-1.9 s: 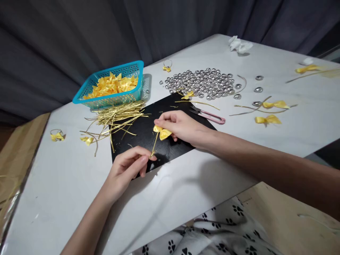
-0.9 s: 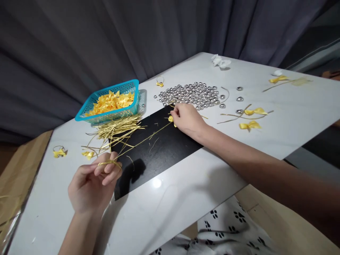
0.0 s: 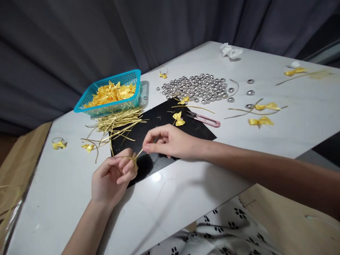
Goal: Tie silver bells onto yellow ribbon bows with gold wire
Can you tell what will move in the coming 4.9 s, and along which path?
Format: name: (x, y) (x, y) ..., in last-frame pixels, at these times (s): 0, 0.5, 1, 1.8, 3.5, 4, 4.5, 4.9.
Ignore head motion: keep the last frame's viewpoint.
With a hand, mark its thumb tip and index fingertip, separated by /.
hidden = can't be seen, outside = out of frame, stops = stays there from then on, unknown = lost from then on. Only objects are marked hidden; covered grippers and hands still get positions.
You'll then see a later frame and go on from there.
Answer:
gold wire strand: (134, 159) (141, 169) (131, 149) (136, 151) (131, 146) (120, 148) (125, 149) (124, 148)
pink thread snips: (204, 119) (204, 119) (204, 119) (204, 119) (204, 119) (204, 119) (204, 119) (195, 112)
left hand: (124, 158)/(118, 169) (149, 155)/(149, 154) (126, 144)/(126, 145) (127, 147)/(126, 148) (112, 147)/(115, 147) stops
right hand: (140, 153)/(144, 151) (139, 152)/(145, 151) (147, 150)/(154, 149) (145, 151)/(147, 153) unknown

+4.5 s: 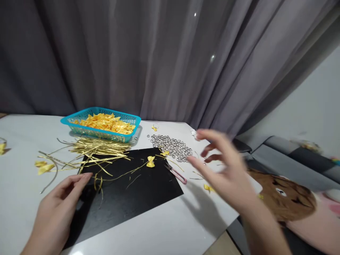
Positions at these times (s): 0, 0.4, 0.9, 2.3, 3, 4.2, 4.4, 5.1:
gold wire strand: (103, 181) (101, 179) (107, 178) (105, 186) (100, 185) (96, 187) stops
pink thread snips: (176, 174) (170, 165) (171, 164) (122, 196) (125, 201) (110, 208) (111, 204) (111, 204)
left hand: (95, 174)/(89, 177) (93, 174)/(90, 175) (96, 172)/(94, 176) (101, 175)/(97, 179) (99, 174)/(98, 182) (96, 174)/(94, 182) stops
right hand: (182, 161)/(183, 149) (173, 167)/(171, 169) (174, 156)/(174, 161) (121, 193)/(120, 210) (114, 199)/(129, 215) (99, 196)/(112, 215) (101, 193)/(110, 212) (99, 195)/(113, 210)

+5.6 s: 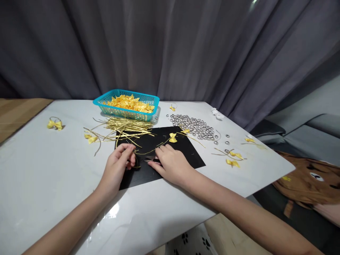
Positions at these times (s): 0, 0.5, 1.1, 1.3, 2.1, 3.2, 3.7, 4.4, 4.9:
gold wire strand: (137, 155) (138, 151) (139, 156) (140, 156) (142, 156) (143, 153) stops
pink thread snips: (154, 161) (157, 160) (160, 158) (163, 155) (159, 166) (149, 163) (149, 164) (152, 166) (152, 165)
right hand: (150, 161)/(156, 158) (138, 153)/(139, 156) (162, 161)/(164, 159) (162, 157)/(164, 159) (162, 162)/(165, 180) (150, 155)/(149, 169) (147, 155)/(147, 167) stops

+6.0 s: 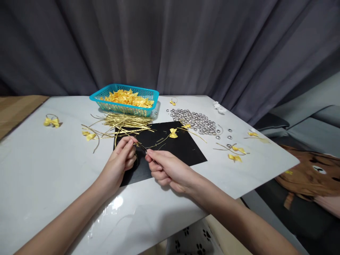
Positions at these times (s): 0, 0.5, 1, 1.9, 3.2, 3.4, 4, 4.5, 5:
yellow ribbon bow: (173, 132) (173, 132) (173, 132) (173, 132) (173, 132) (173, 132) (173, 132) (173, 132) (145, 150)
gold wire strand: (139, 146) (139, 146) (140, 149) (137, 147) (142, 149) (145, 150) (145, 152) (149, 144) (161, 134)
pink thread snips: (147, 152) (146, 151) (158, 143) hidden hidden hidden hidden hidden (160, 151)
left hand: (135, 138)/(136, 144) (136, 139)/(136, 144) (138, 140)/(139, 144) (135, 138)/(135, 142) (142, 144)/(141, 148) (145, 145)/(143, 151) (145, 146)/(144, 144) (147, 147)/(146, 153) (143, 148)/(142, 154)
right hand: (147, 150)/(151, 161) (146, 149)/(150, 160) (156, 147)/(160, 153) (143, 152)/(143, 155) (144, 146)/(146, 150) (144, 145)/(146, 151) (140, 146)/(143, 148) (153, 133)/(154, 137) (183, 111)/(186, 114)

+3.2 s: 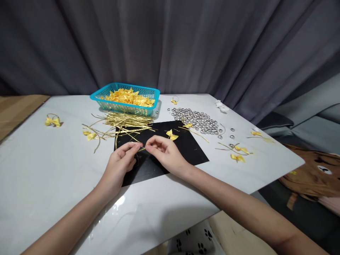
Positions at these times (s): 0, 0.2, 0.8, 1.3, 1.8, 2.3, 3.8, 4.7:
yellow ribbon bow: (172, 135) (172, 135) (172, 135) (172, 135) (146, 151) (149, 151) (149, 152) (145, 154)
gold wire strand: (142, 149) (146, 150) (146, 153) (150, 144) (163, 134) (164, 135) (159, 144) (157, 146)
pink thread snips: hidden hidden hidden hidden (161, 151) (161, 151) (161, 156) (180, 145)
left hand: (143, 144)/(142, 148) (145, 145)/(144, 152) (146, 146)/(145, 144) (148, 147)/(147, 153) (144, 148)/(143, 154) (148, 153)/(146, 160) (150, 151)/(147, 156) (148, 151)/(144, 156)
right hand: (145, 146)/(147, 150) (145, 145)/(147, 152) (140, 146)/(144, 148) (153, 133)/(155, 137) (184, 110)/(188, 114) (178, 124)/(181, 124) (146, 159)/(151, 163) (178, 140)/(175, 151)

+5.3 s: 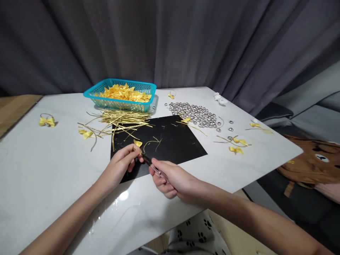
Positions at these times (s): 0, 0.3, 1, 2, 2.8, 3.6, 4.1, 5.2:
yellow ribbon bow: (138, 146) (144, 150) (147, 146) (151, 136) (134, 138) (128, 135) (135, 139) (100, 127)
gold wire strand: (151, 142) (151, 144) hidden (148, 148) (138, 149) (150, 137) (147, 160) (161, 140)
pink thread snips: (155, 169) (166, 146) (160, 140) (167, 130) (174, 132) (177, 134) (180, 135) (180, 135)
left hand: (145, 148)/(140, 157) (145, 149)/(143, 158) (148, 151)/(143, 162) (145, 155)/(143, 155) (131, 135)/(129, 138) (124, 133)/(122, 136) (131, 137)/(129, 139) (97, 125)/(95, 130)
right hand: (153, 160)/(154, 172) (153, 143)/(162, 154) (140, 149)/(155, 148) (146, 139)/(163, 136) (172, 134)/(177, 132) (161, 135)/(163, 140) (138, 152)/(138, 141) (168, 140)/(169, 143)

